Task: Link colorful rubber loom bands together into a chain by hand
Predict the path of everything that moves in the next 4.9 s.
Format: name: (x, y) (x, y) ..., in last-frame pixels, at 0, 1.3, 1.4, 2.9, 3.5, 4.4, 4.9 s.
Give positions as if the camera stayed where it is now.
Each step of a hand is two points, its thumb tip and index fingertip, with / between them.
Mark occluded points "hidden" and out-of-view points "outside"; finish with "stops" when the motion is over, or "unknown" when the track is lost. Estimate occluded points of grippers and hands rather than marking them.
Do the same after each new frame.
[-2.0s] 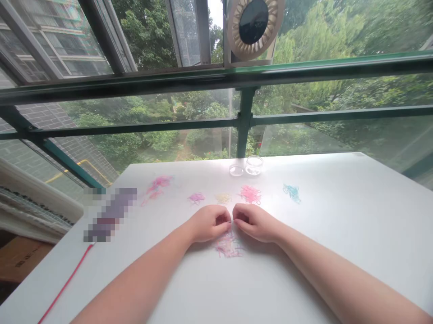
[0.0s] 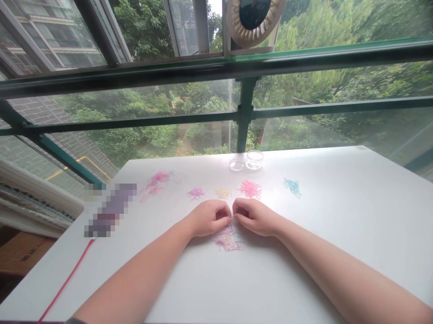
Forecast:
teal loom band: hidden hidden hidden (233, 216) (237, 205) (291, 179) hidden
right hand: (241, 218)/(239, 219) (241, 217)/(239, 219) (241, 217)/(239, 219) (243, 216)/(239, 218) (241, 208)/(241, 208) (295, 180)/(292, 181) (301, 174)/(296, 176)

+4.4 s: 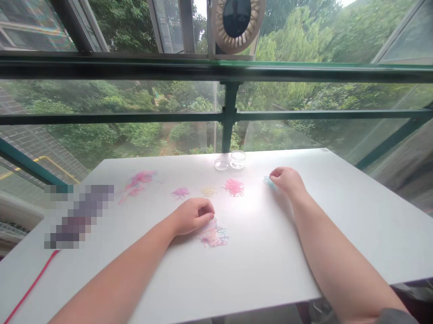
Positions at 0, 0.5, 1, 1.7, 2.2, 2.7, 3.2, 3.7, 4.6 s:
right hand: (273, 178)/(270, 179) (278, 173)/(274, 175) (240, 196)/(240, 199) (230, 233)/(227, 232) (234, 226)/(229, 230) (230, 220)/(226, 221) (225, 216)/(219, 215) (222, 219)/(222, 213) (221, 219)/(218, 220)

